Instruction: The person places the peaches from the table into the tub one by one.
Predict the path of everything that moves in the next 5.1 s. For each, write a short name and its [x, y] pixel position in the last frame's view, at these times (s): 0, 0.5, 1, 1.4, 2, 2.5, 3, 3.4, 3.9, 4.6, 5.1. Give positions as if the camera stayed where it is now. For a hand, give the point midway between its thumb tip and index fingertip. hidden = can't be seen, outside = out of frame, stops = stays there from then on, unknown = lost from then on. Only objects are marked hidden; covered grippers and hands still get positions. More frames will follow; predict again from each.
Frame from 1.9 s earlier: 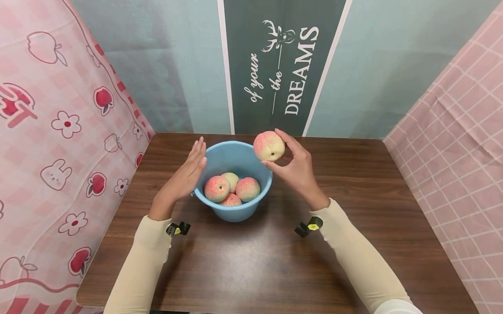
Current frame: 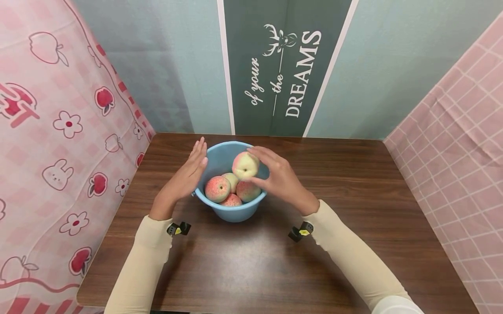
right hand: [252, 166] [256, 163] [263, 155] [268, 152] [276, 149] [278, 151] [279, 156] [277, 159] [276, 161] [272, 164] [271, 162]

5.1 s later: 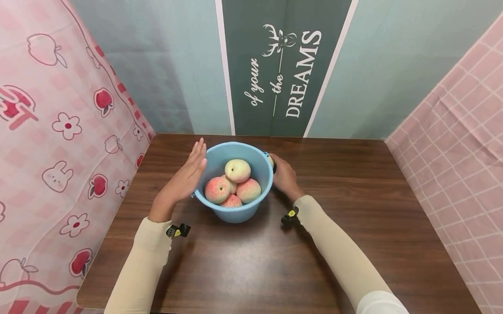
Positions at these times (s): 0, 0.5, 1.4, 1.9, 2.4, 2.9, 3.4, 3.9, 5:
pink and yellow speckled peach: [271, 161] [271, 162] [272, 154] [274, 150] [278, 147] [279, 145] [277, 144] [274, 147] [265, 159]
right hand: [271, 163] [273, 165] [279, 154] [281, 150] [285, 146] [287, 144] [286, 144] [283, 147] [273, 159]

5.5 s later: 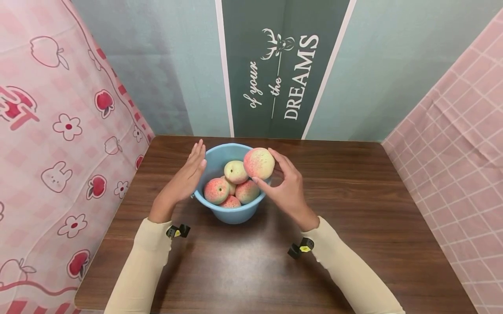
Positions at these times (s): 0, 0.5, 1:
pink and yellow speckled peach: [259, 164] [253, 168] [249, 173]
right hand: [267, 165] [259, 170] [256, 175]

